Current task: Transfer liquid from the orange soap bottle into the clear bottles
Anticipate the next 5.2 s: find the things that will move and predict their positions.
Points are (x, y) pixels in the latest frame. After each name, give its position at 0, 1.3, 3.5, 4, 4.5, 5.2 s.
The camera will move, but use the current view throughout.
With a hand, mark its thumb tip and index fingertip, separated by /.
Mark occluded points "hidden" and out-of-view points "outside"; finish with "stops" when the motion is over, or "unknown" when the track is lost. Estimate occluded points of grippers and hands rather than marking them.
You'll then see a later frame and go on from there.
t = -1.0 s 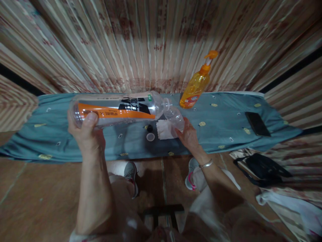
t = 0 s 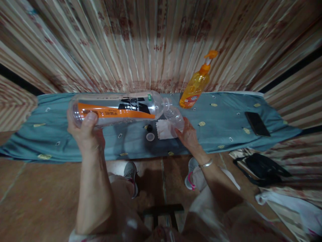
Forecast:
large clear bottle with orange and black label: (119, 109) (119, 109) (119, 109) (121, 109) (129, 109) (130, 107)
left hand: (98, 118)/(86, 101) (98, 117)/(85, 105) (99, 115)/(85, 105) (99, 115)/(86, 104) (107, 114)/(98, 103) (103, 110)/(110, 108)

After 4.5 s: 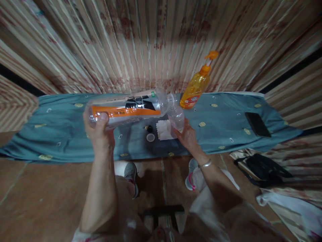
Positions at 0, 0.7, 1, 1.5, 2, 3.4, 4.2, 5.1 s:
large clear bottle with orange and black label: (130, 110) (132, 108) (132, 108) (132, 111) (136, 115) (128, 112) (120, 110) (119, 109)
left hand: (109, 115)/(99, 104) (104, 110)/(112, 109) (103, 111)/(112, 108) (109, 120)/(112, 116) (114, 121)/(115, 116) (110, 118)/(107, 110) (107, 119)/(99, 107) (101, 111)/(99, 105)
right hand: (174, 128)/(181, 118) (173, 128)/(180, 119) (172, 129)/(179, 120) (172, 130)/(180, 119) (171, 131)/(177, 122) (171, 131)/(175, 119) stops

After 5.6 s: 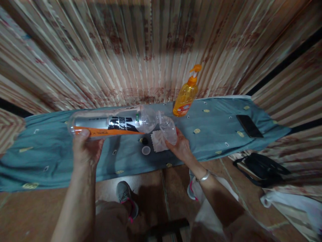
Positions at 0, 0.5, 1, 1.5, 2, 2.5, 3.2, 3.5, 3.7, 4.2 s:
left hand: (94, 127)/(89, 120) (95, 128)/(82, 111) (93, 130)/(70, 107) (93, 131)/(72, 110) (93, 131)/(69, 107) (94, 132)/(65, 105) (95, 131)/(63, 106) (94, 131)/(66, 107) (95, 132)/(63, 106) (93, 131)/(74, 110)

